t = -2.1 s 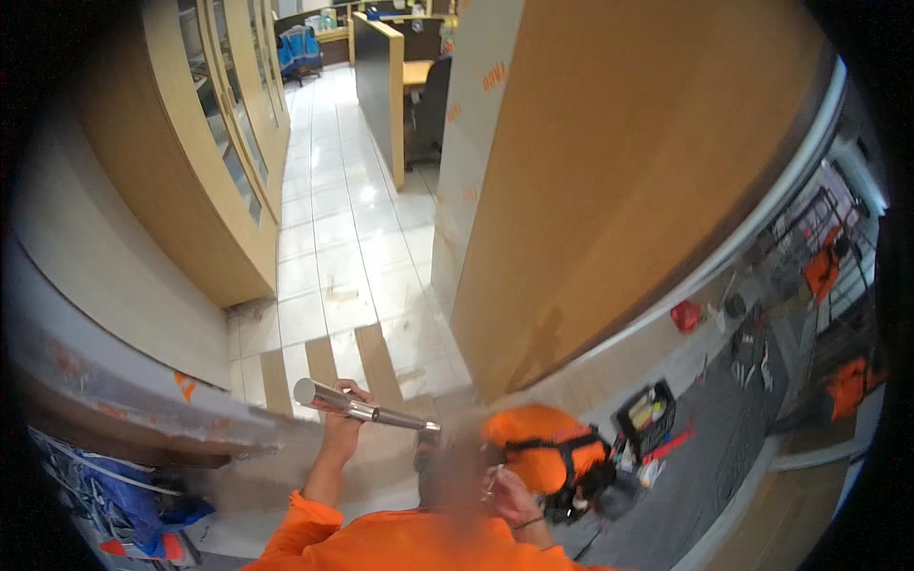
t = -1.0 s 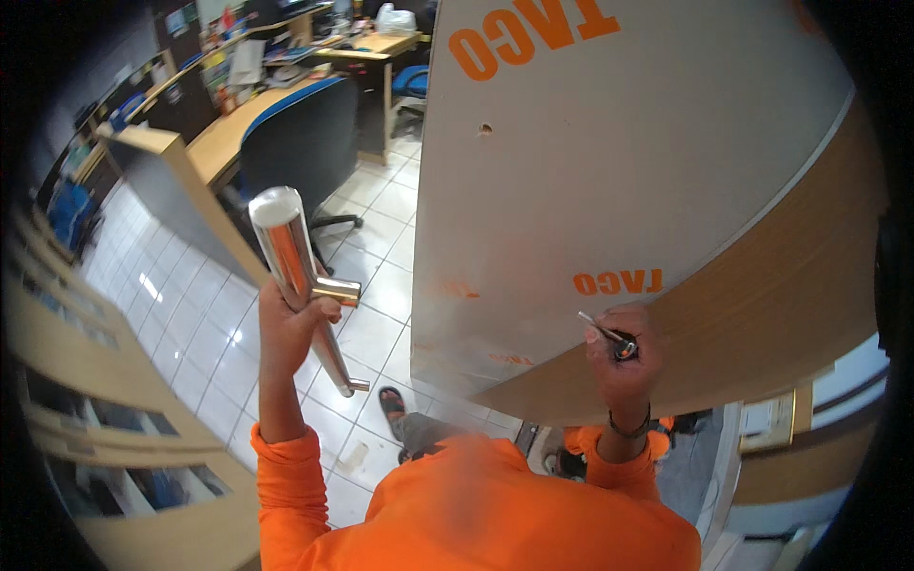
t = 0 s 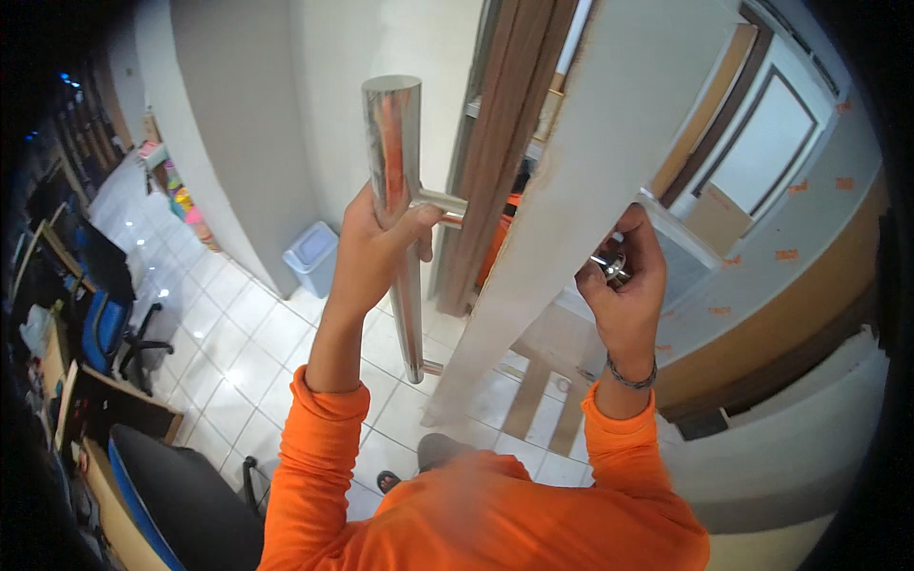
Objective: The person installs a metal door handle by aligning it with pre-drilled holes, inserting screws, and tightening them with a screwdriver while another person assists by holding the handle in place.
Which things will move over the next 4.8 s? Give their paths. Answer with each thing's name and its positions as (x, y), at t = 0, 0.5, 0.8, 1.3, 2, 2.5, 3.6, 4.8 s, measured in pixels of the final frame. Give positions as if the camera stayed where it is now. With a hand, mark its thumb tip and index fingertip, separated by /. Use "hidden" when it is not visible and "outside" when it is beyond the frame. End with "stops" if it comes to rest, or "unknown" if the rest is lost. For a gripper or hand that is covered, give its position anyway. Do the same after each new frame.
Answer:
long steel door pull handle: (401, 243) (456, 218) (472, 217) (455, 216) (462, 215) (460, 217) (446, 222) (456, 228)
left hand: (436, 211)/(424, 194) (504, 220)/(488, 188) (513, 222)/(500, 186) (491, 213)/(494, 186) (503, 211)/(503, 184) (503, 224)/(490, 185) (481, 223)/(475, 195) (483, 247)/(485, 186)
right hand: (577, 257)/(600, 245) (616, 304)/(626, 278) (609, 327)/(629, 296) (610, 313)/(627, 302) (614, 298)/(626, 291) (616, 300)/(620, 294) (593, 284)/(588, 281) (608, 292)/(602, 287)

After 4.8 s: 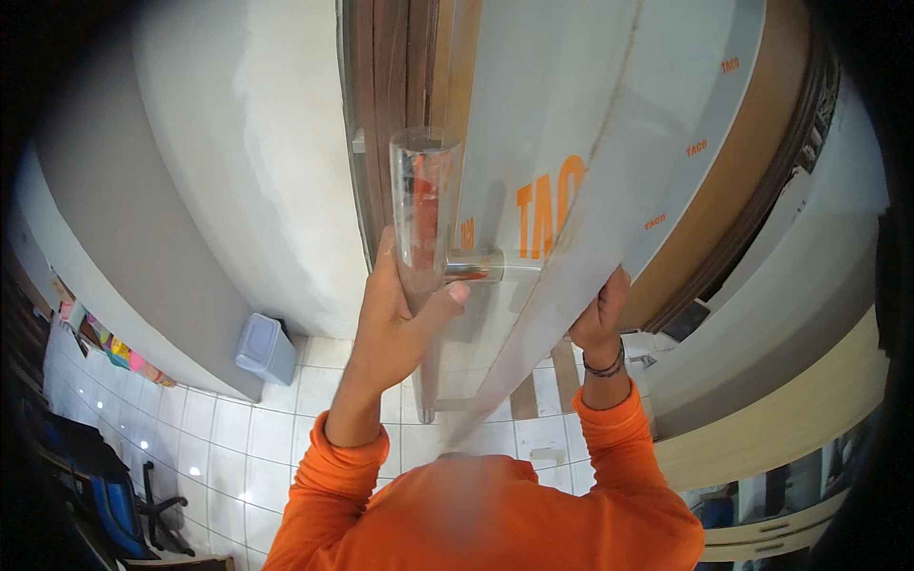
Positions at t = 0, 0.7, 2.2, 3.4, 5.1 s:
long steel door pull handle: (424, 278) (399, 278) (408, 276) (440, 285) (402, 277)
mounting bolt with brass sleeve: hidden (500, 252) (508, 239) hidden (484, 233)
left hand: (461, 286)/(430, 224) (420, 267)/(397, 215) (434, 262)/(415, 216) (477, 287)/(461, 218) (393, 261)/(400, 220)
right hand: (586, 271)/(571, 265) (563, 240)/(545, 252) (569, 242)/(554, 256) (610, 263)/(605, 232) (569, 267)/(566, 255)

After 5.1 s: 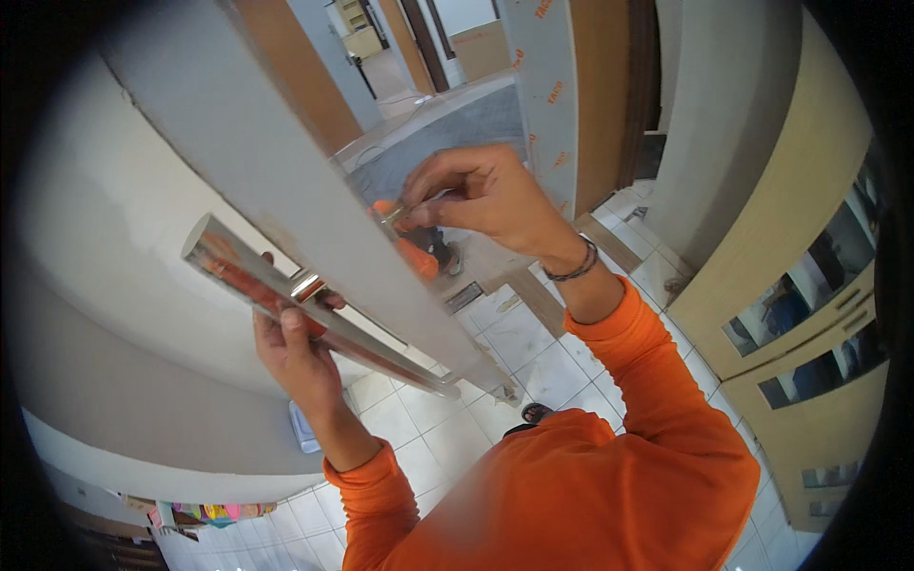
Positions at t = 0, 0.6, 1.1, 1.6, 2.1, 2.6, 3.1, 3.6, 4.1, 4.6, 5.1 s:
long steel door pull handle: (307, 314) (307, 318) (307, 323) (306, 328) (318, 409) hidden hidden hidden hidden hidden hidden
mounting bolt with brass sleeve: (393, 216) (395, 219) (398, 215) (387, 226) (310, 290) (310, 290) hidden hidden hidden hidden hidden
left hand: (286, 309)/(281, 273) (277, 313)/(278, 281) (276, 314)/(286, 285) (263, 317)/(270, 292) (271, 389)/(276, 369) (469, 483)/(474, 486) (535, 423)/(543, 432) (488, 359)/(500, 367) (457, 291)/(471, 296) (433, 262)/(448, 264) (368, 253)/(375, 255)
right hand: (419, 210)/(413, 201) (421, 217)/(412, 205) (418, 204)/(412, 203) (421, 217)/(411, 205) (576, 277)/(578, 275) (633, 328)/(633, 329) (570, 250)/(571, 253) (476, 208)/(478, 211) (446, 204)/(449, 207) (433, 183)/(437, 186) (397, 214)/(400, 214)

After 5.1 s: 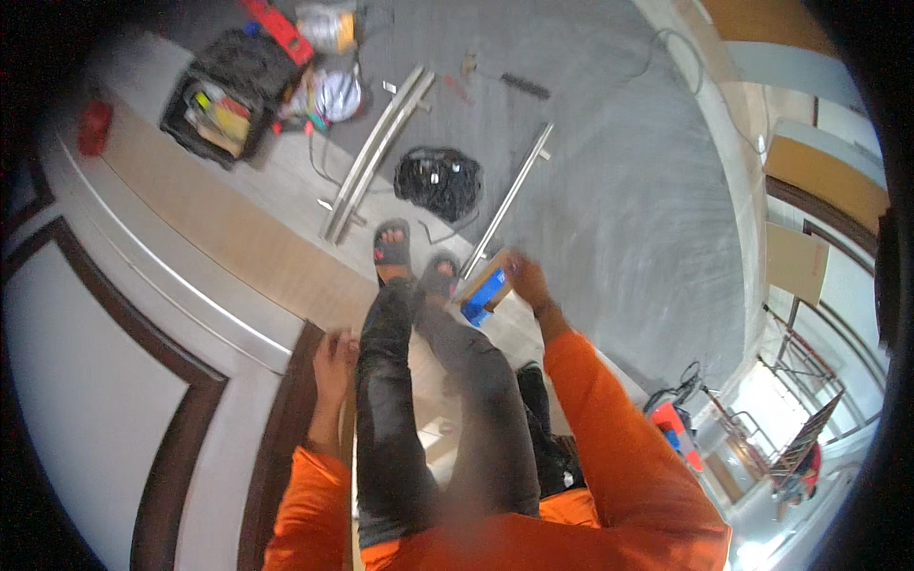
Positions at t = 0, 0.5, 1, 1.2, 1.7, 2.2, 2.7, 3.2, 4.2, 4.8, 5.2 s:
red-handled screwdriver: (457, 89) (479, 110) (503, 135) (480, 194) (464, 335) outside outside outside outside outside outside
chrome ring washer: hidden hidden (423, 169) (408, 217) (414, 347) outside outside outside outside outside outside
left hand: (349, 333)/(356, 336) (424, 170)/(426, 163) (417, 174)/(417, 167) (415, 215)/(413, 205) (406, 353)/(410, 334) outside/(363, 544) outside outside outside outside outside
right hand: (505, 267)/(511, 263) (463, 90)/(469, 75) (509, 145)/(509, 145) (493, 217)/(491, 220) (432, 350)/(444, 330) outside/(371, 567) outside outside outside outside outside

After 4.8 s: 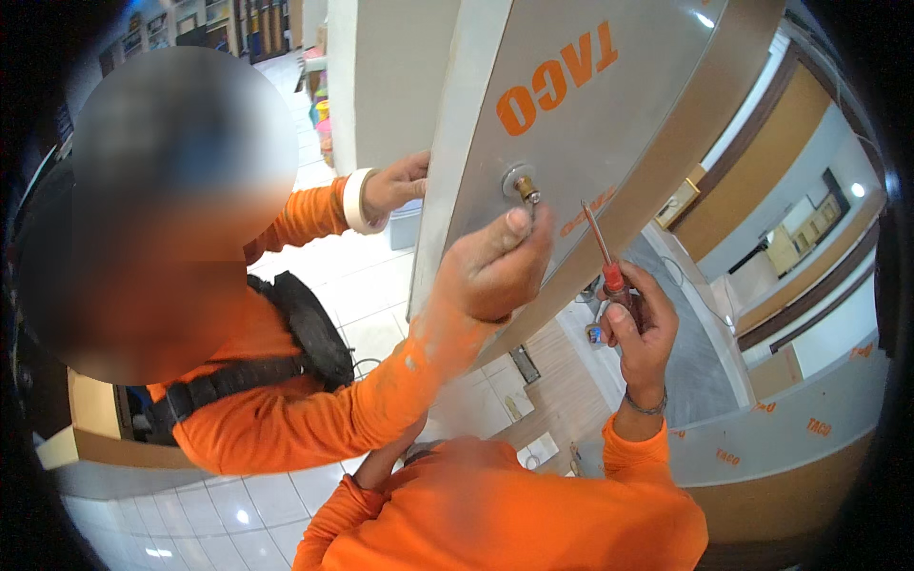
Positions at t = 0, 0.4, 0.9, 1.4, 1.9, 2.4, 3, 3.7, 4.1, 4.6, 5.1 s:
mounting bolt with brass sleeve: (526, 188) (526, 188) (526, 188) (526, 188) (526, 188) (526, 188) (526, 188) (526, 188) (526, 188) (494, 233) (493, 232)
red-handled screwdriver: (613, 274) (586, 290) (544, 335) (532, 367) (515, 382) (530, 377) (526, 374) (529, 365) (535, 374) (520, 245) (518, 243)
chrome ring washer: (419, 412) (404, 416) (386, 421) (337, 333) (357, 248) (364, 239) (362, 238) (418, 342) (409, 345) (371, 341) (371, 335)
left hand: (436, 384)/(435, 382) (432, 385)/(435, 387) (378, 420)/(384, 421) (326, 330)/(352, 319) (346, 240)/(364, 236) (349, 229)/(366, 225) (341, 226)/(362, 219) (412, 328)/(433, 343) (402, 333)/(424, 346) (363, 334)/(378, 343) (361, 327)/(376, 333)
right hand: (610, 307)/(613, 265) (586, 332)/(596, 291) (545, 378)/(560, 333) (530, 407)/(545, 366) (537, 417)/(523, 385) (540, 423)/(558, 381) (533, 423)/(552, 388) (539, 419)/(572, 388) (545, 408)/(574, 389) (465, 257)/(484, 272) (464, 260)/(491, 260)

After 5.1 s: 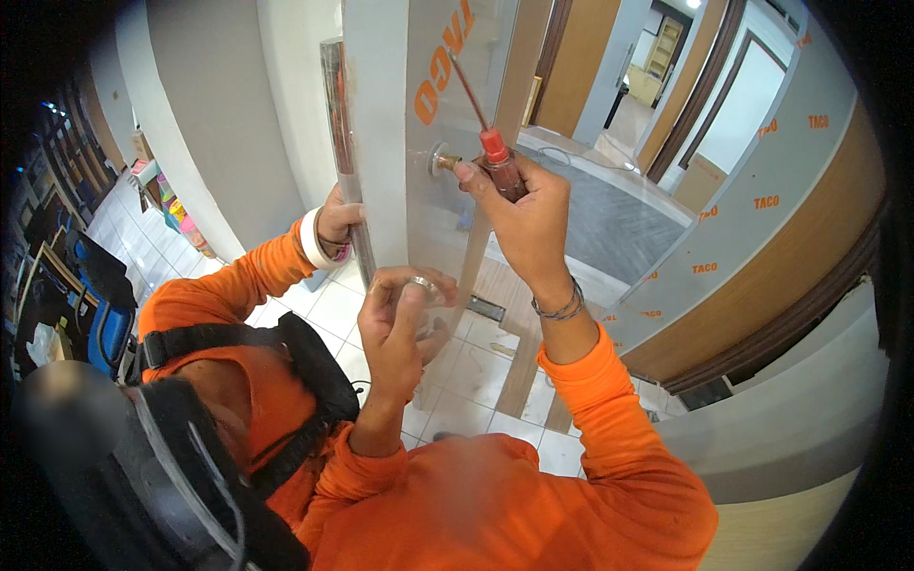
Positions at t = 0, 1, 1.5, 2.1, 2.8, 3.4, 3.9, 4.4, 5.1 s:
mounting bolt with brass sleeve: (448, 163) (437, 129) (425, 120) (428, 111) (425, 113) (418, 117) (429, 122) (429, 126) (275, 159)
red-handled screwdriver: (493, 143) (472, 118) (479, 124) (481, 122) (490, 110) (497, 115) (527, 112) (524, 119) (373, 153)
chrome ring washer: (423, 287) (409, 256) (400, 245) (356, 217) (338, 191) (337, 158) (367, 143) (365, 144) hidden
left hand: (411, 286)/(423, 284) (398, 254)/(412, 256) (390, 242)/(401, 241) (338, 217)/(354, 214) (321, 192)/(334, 185) (333, 159)/(342, 152) (354, 147)/(352, 142) (353, 142)/(366, 136) (352, 184)/(348, 157)
right hand: (462, 176)/(476, 169) (449, 154)/(467, 141) (448, 150)/(462, 136) (444, 140)/(467, 133) (454, 154)/(466, 132) (454, 147)/(467, 128) (470, 144)/(484, 128) (473, 143)/(488, 122) (392, 172)/(357, 136)

